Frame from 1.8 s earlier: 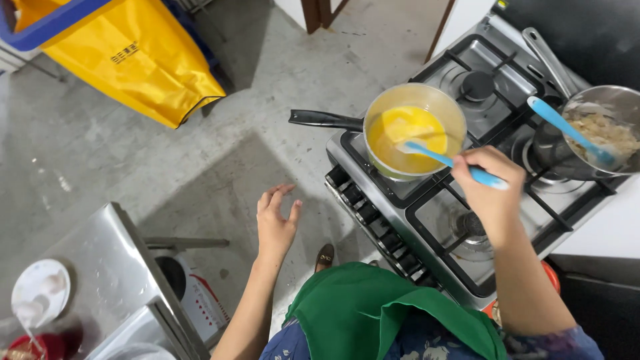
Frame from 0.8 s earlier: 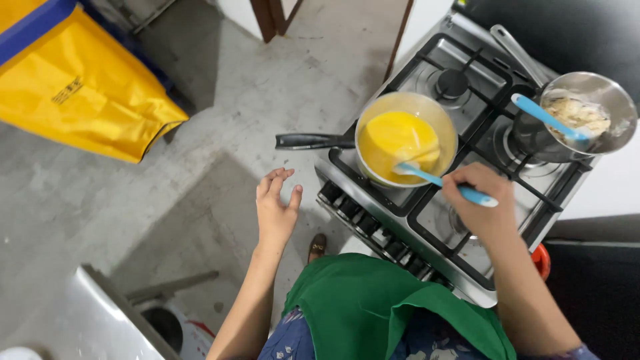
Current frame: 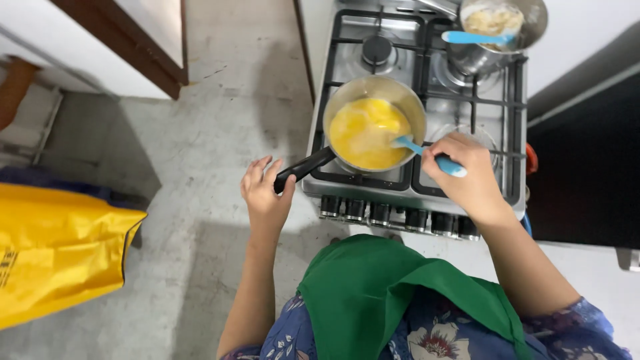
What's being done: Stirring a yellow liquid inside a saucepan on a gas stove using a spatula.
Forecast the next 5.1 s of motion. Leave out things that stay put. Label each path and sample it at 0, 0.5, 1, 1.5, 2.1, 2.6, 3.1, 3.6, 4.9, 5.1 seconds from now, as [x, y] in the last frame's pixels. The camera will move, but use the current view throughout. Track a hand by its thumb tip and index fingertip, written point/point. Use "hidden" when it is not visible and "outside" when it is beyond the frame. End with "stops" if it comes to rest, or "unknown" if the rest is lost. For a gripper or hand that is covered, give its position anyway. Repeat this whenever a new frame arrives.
light blue spatula with white tip: [428, 155] [411, 154] [389, 122] [382, 98] [413, 122] [443, 137] [418, 161] [409, 140] [466, 137] [449, 141]
left hand: [293, 177]/[281, 163] [292, 174]/[284, 161] [290, 175]/[279, 164] [292, 189]/[280, 178] [294, 214]/[281, 205] [290, 211]/[277, 199] [285, 210]/[271, 196] [280, 207]/[270, 192] [273, 198]/[262, 184] [272, 200]/[260, 187]
right hand: [422, 151]/[430, 161] [405, 147]/[414, 161] [386, 116]/[394, 127] [379, 89]/[386, 97] [409, 118]/[419, 121] [438, 130]/[447, 141] [417, 156]/[426, 164] [412, 132]/[423, 143] [459, 131]/[467, 138] [443, 134]/[449, 141]

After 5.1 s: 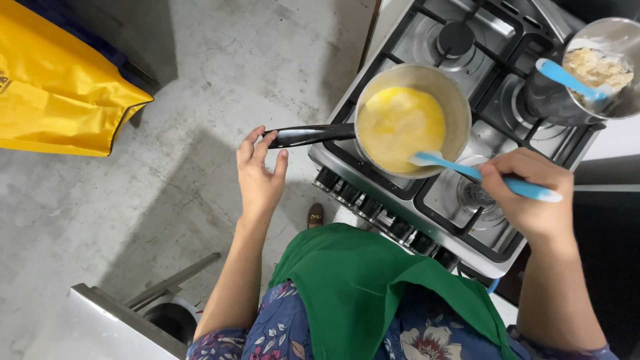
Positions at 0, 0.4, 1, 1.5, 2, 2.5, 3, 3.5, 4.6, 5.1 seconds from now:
light blue spatula with white tip: [485, 176] [465, 164] [431, 146] [464, 132] [497, 162] [472, 168] [444, 145] [468, 174] [440, 163] [470, 167]
right hand: [483, 166]/[486, 176] [463, 153]/[468, 167] [431, 137]/[438, 151] [468, 124]/[473, 139] [499, 147]/[499, 159] [473, 156]/[475, 170] [447, 137]/[449, 151] [467, 165]/[470, 179] [439, 156]/[443, 169] [468, 159]/[471, 173]

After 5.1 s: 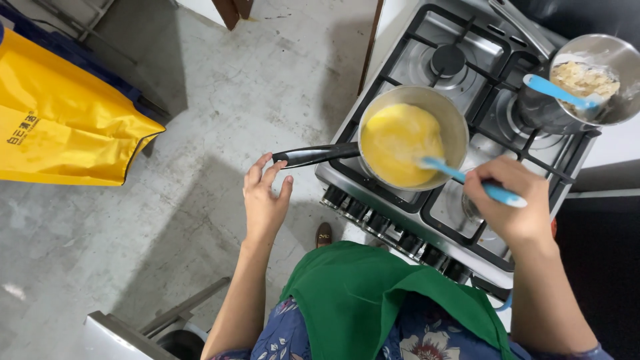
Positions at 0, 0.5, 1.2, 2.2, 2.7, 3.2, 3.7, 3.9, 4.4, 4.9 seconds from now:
light blue spatula with white tip: [471, 181] [449, 158] [452, 160] [455, 188] [464, 175] [446, 160] [429, 164] [457, 166] [442, 161] [432, 172]
left hand: [288, 178]/[286, 164] [288, 180]/[285, 166] [288, 179]/[285, 165] [289, 179]/[287, 165] [290, 180]/[287, 165] [289, 181]/[286, 166] [288, 181]/[281, 162] [288, 181]/[280, 161] [281, 169]/[283, 164] [277, 173]/[274, 170]
right hand: [469, 174]/[472, 186] [445, 154]/[451, 163] [449, 156]/[453, 164] [449, 179]/[456, 188] [461, 167]/[465, 178] [439, 163]/[444, 167] [424, 168]/[431, 172] [451, 163]/[459, 171] [437, 162]/[443, 168] [430, 169]/[434, 175]

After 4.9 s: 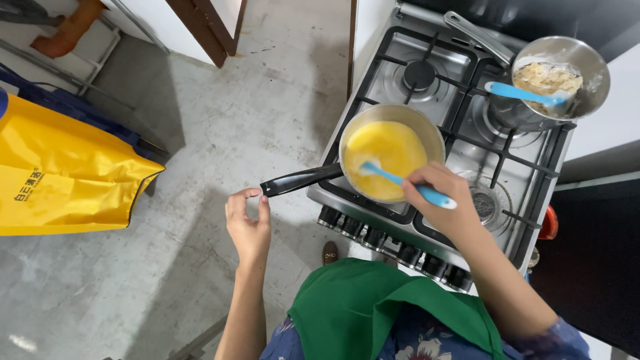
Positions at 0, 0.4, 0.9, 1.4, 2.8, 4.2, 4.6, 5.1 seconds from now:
light blue spatula with white tip: [408, 185] [445, 194] [444, 178] [417, 171] [427, 180] [418, 178] [409, 160] [411, 155]
left hand: [263, 198]/[259, 196] [265, 199]/[262, 193] [269, 197]/[265, 191] [267, 199]/[264, 193] [278, 198]/[272, 185] [267, 206]/[260, 191] [267, 207]/[260, 193] [273, 203]/[266, 189]
right hand: [406, 182]/[411, 187] [437, 188]/[442, 195] [437, 175]/[441, 182] [414, 169]/[418, 175] [425, 172]/[434, 185] [417, 169]/[424, 182] [408, 152]/[416, 166] [413, 146]/[421, 158]

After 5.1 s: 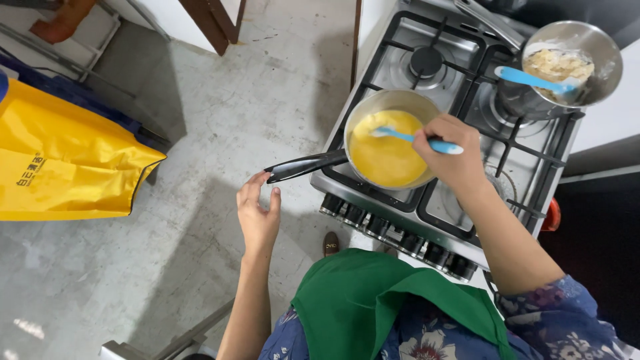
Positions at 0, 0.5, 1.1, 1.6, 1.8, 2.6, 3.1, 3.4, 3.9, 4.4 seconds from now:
light blue spatula with white tip: [417, 140] [445, 170] [451, 173] [417, 155] [409, 147] [424, 149] [467, 167] [482, 168] [431, 137] [417, 111]
left hand: [278, 190]/[271, 176] [282, 186]/[276, 172] [276, 194]/[271, 180] [269, 200]/[262, 187] [269, 200]/[261, 188] [279, 192]/[273, 180] [291, 201]/[289, 191] [308, 225]/[305, 216] [302, 257]/[294, 249] [285, 240]/[278, 232]
right hand: [420, 131]/[428, 143] [442, 161]/[452, 176] [448, 163]/[457, 178] [417, 146]/[425, 159] [409, 138]/[418, 151] [424, 143]/[434, 154] [462, 154]/[477, 171] [477, 155]/[491, 174] [432, 127]/[442, 139] [420, 97]/[426, 108]

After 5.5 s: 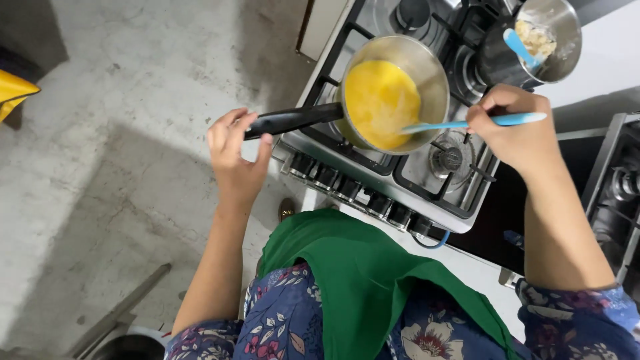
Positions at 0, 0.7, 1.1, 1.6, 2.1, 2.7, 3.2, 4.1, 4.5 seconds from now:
light blue spatula with white tip: [473, 124] [447, 139] [429, 108] [481, 81] [473, 85] [442, 78] [500, 79] [452, 107] [464, 115]
left hand: [264, 133]/[256, 116] [287, 129]/[273, 109] [287, 128]/[274, 107] [286, 127]/[274, 103] [288, 127]/[276, 104] [288, 126]/[276, 105] [287, 129]/[269, 100] [255, 123]/[235, 99] [261, 122]/[240, 99]
right hand: [472, 111]/[480, 125] [450, 124]/[455, 146] [434, 91]/[434, 116] [521, 47]/[497, 78] [497, 62]/[496, 84] [455, 55]/[455, 73] [522, 55]/[515, 74] [464, 90]/[463, 104] [485, 99]/[479, 106]

